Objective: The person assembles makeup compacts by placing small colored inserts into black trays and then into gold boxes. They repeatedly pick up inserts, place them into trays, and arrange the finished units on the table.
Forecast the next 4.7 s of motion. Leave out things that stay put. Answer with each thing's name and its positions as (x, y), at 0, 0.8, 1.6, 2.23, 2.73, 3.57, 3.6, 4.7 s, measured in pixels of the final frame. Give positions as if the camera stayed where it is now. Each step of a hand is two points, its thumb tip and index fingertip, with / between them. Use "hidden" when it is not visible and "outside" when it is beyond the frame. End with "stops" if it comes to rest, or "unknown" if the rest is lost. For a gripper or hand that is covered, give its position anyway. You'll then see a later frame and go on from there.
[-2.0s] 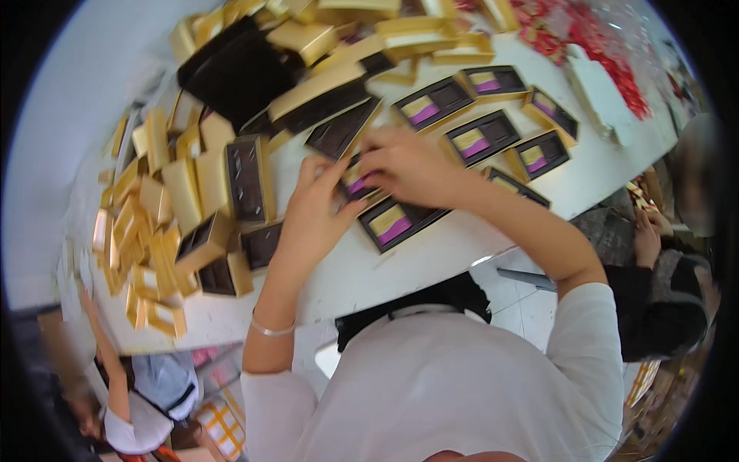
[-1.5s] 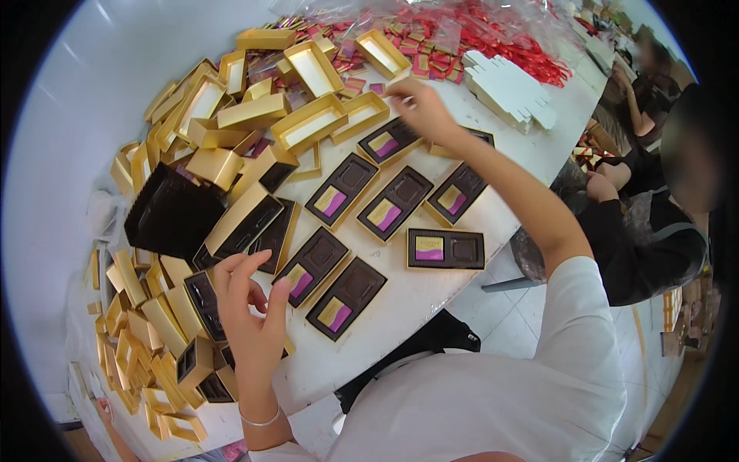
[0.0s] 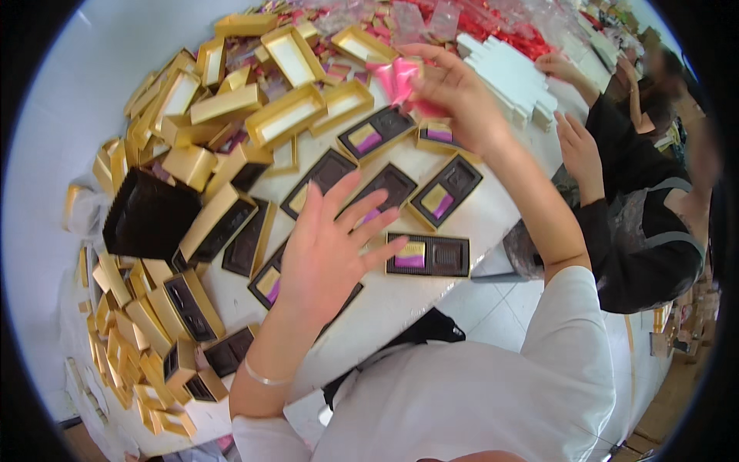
gold box with black tray: (381, 194) (381, 194) (381, 194) (381, 194) (381, 194) (381, 194) (381, 194) (366, 168)
bunch of pink and gold inserts: (398, 81) (413, 257) (433, 205) (444, 171) (442, 204) (437, 205) (443, 211) hidden
pink and gold insert: hidden (440, 226) (462, 139) (476, 137) stops
pink and gold insert: hidden hidden hidden hidden (476, 170) (465, 164) (470, 171) (451, 176)
left hand: (311, 185)/(361, 178) (437, 231)/(435, 236) (427, 165)/(422, 141) (442, 139)/(456, 143) (468, 170)/(464, 174) (452, 156)/(450, 172) (460, 163)/(457, 180) (441, 224)/(423, 194)
right hand: (411, 85)/(400, 58) (456, 245)/(456, 218) (464, 146)/(461, 134) (464, 179)/(460, 163) (477, 193)/(485, 163) (497, 186)/(503, 156) (493, 189)/(495, 160) (457, 183)/(449, 179)

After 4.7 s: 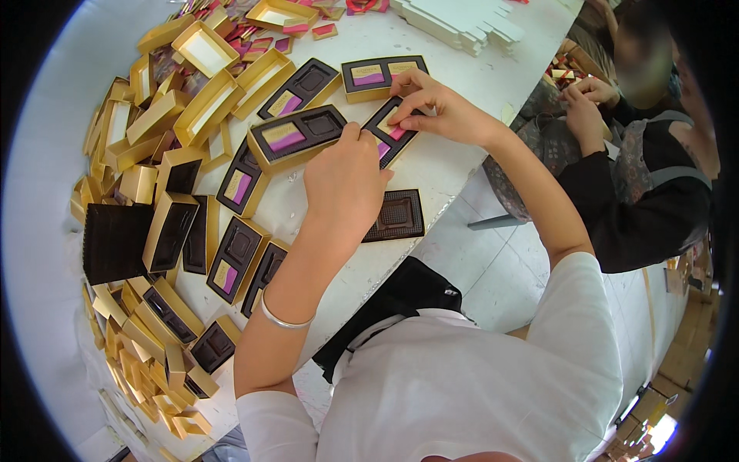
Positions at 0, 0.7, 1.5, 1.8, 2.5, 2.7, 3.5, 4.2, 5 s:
gold box with black tray: (297, 136) (318, 164) (318, 164) (318, 164) (319, 159) (314, 177) (337, 213) (349, 206) (337, 208)
gold box with black tray: (390, 132) (368, 86) stops
gold box with black tray: (387, 215) (387, 215) (380, 221) (384, 229) (400, 197) (413, 130) (387, 115) stops
bunch of pink and gold inserts: hidden (373, 194) (413, 215) (405, 216) (423, 179) (437, 118) hidden hidden hidden
pink and gold insert: (395, 122) (393, 73) stops
left hand: (389, 178)/(362, 149) (352, 153)/(386, 147) (384, 255)/(378, 214) (393, 259)/(384, 225) (305, 183)/(291, 153) (289, 190)/(283, 170) (347, 255)/(321, 207) (354, 259)/(331, 209) (356, 252)/(325, 204)
right hand: (402, 128)/(391, 126) (384, 231)/(373, 189) (409, 244)/(416, 217) (416, 231)/(410, 215) (438, 209)/(427, 185) (449, 146)/(441, 120) (334, 10)/outside outside outside

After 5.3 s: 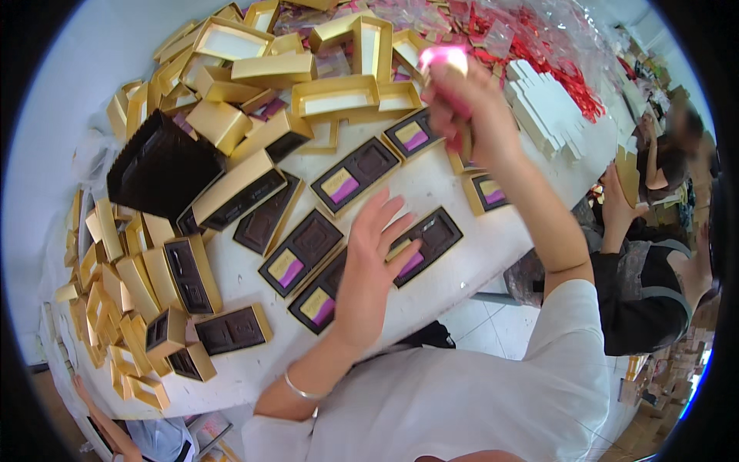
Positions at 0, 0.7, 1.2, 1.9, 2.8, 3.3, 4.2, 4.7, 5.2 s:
gold box with black tray: (413, 133) (413, 133) (413, 133) (413, 133) (413, 133) (413, 133) (424, 128) (430, 124) (430, 124)
bunch of pink and gold inserts: (448, 75) (416, 253) (418, 243) (398, 219) (431, 265) (401, 244) (395, 221) (412, 249) hidden
pink and gold insert: hidden (466, 212) (439, 197) (443, 285) (461, 226) (462, 128) (441, 124) stops
pink and gold insert: hidden hidden hidden hidden hidden hidden hidden (457, 221) (438, 238)
left hand: (376, 234)/(394, 196) (438, 213)/(444, 217) (437, 210)/(439, 209) (400, 173)/(417, 178) (461, 248)/(446, 259) (420, 186)/(447, 228) (385, 169)/(417, 178) (436, 214)/(444, 197) (420, 245)/(398, 219)
right hand: (439, 74)/(434, 72) (470, 220)/(456, 196) (438, 227)/(436, 172) (472, 162)/(468, 146) (471, 235)/(475, 201) (478, 148)/(470, 137) (441, 131)/(438, 117) (451, 236)/(450, 200) (454, 251)/(454, 243)

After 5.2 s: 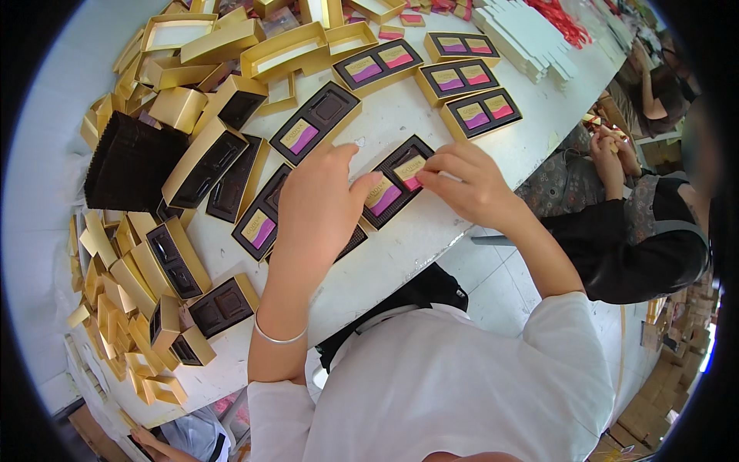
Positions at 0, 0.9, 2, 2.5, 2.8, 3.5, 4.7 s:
gold box with black tray: (396, 181) (407, 177) (432, 137) stops
bunch of pink and gold inserts: hidden hidden (285, 153) (258, 155) (265, 158) (276, 152) (301, 161)
pink and gold insert: (411, 172) (411, 165) hidden hidden hidden (489, 108) (489, 108)
pink and gold insert: hidden hidden (324, 112) (306, 88) (308, 88) (317, 88) (365, 153)
left hand: (389, 182)/(363, 159) (398, 216)/(373, 189) (276, 120)/(275, 106) (237, 128)/(231, 118) (249, 125)/(246, 112) (313, 139)/(302, 108) (341, 149)/(331, 148)
right hand: (433, 183)/(430, 174) (419, 166)/(404, 138) (356, 103)/(339, 90) (318, 89)/(308, 80) (295, 111)/(301, 99) (316, 99)/(317, 85) (380, 171)/(360, 149)

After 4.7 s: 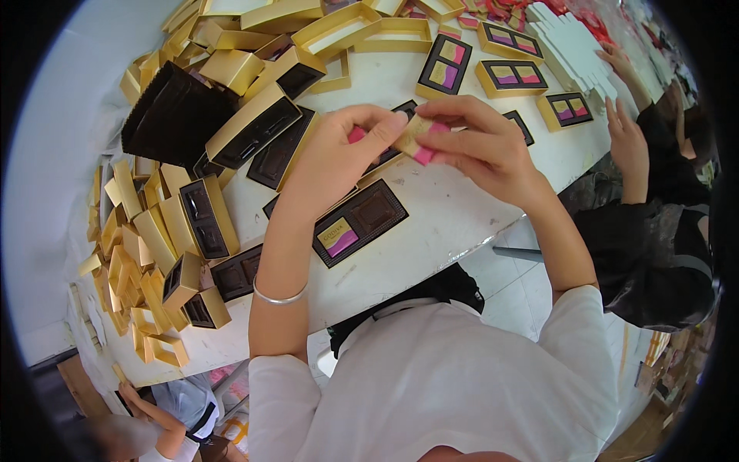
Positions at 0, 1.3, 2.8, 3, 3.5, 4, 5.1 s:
gold box with black tray: (358, 222) (358, 222) (358, 222) (351, 225) (358, 225) (487, 158) (480, 157)
gold box with black tray: (387, 139) (388, 141) (445, 100) stops
bunch of pink and gold inserts: (358, 135) hidden (371, 235) (388, 209) (375, 212) (503, 152) hidden
pink and gold insert: (420, 139) (405, 134) (465, 96) stops
left hand: (400, 130)/(388, 128) (379, 170)/(356, 128) (386, 249)/(376, 244) (373, 263)/(351, 243) (346, 264)/(333, 241) (406, 234)/(394, 194) (363, 265)/(367, 255)
right hand: (433, 158)/(419, 132) (459, 135)/(464, 97) (392, 254)/(375, 226) (405, 220)/(382, 205) (382, 215)/(370, 210) (504, 176)/(503, 146) outside

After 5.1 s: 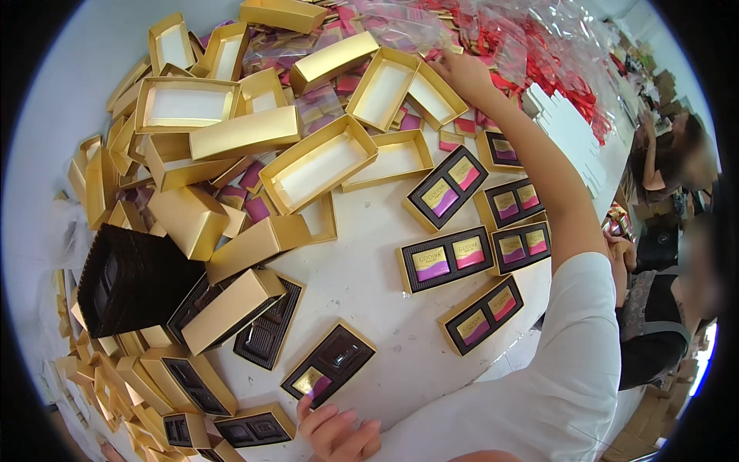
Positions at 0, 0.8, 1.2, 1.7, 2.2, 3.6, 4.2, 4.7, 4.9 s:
gold box with black tray: (328, 364) (328, 364) (328, 364) (328, 364) (328, 364) (433, 307) (503, 274) stops
gold box with black tray: (254, 426) (254, 426) (254, 426) (254, 426) (254, 426) (262, 426) (347, 429) stops
pink and gold insert: hidden (359, 439) (373, 444) (354, 415) (351, 441) (467, 315) (523, 282) stops
pink and gold insert: hidden (377, 390) (341, 424) (321, 414) (319, 412) hidden (336, 426) (357, 426) (343, 419)
left hand: (371, 428)/(375, 425) (338, 372)/(376, 357) (365, 426)/(360, 392) (362, 411)/(319, 377) (339, 410)/(335, 388) (275, 433)/(244, 405) (341, 440)/(309, 375) (330, 419)/(347, 373) (327, 431)/(332, 389)
right hand: (428, 64)/(437, 52) (365, 418)/(342, 396) (380, 408)/(371, 391) (383, 381)/(366, 387) (374, 423)/(352, 416) (445, 307)/(449, 286) (406, 379)/(392, 371) (371, 426)/(356, 422) (364, 431)/(359, 428)

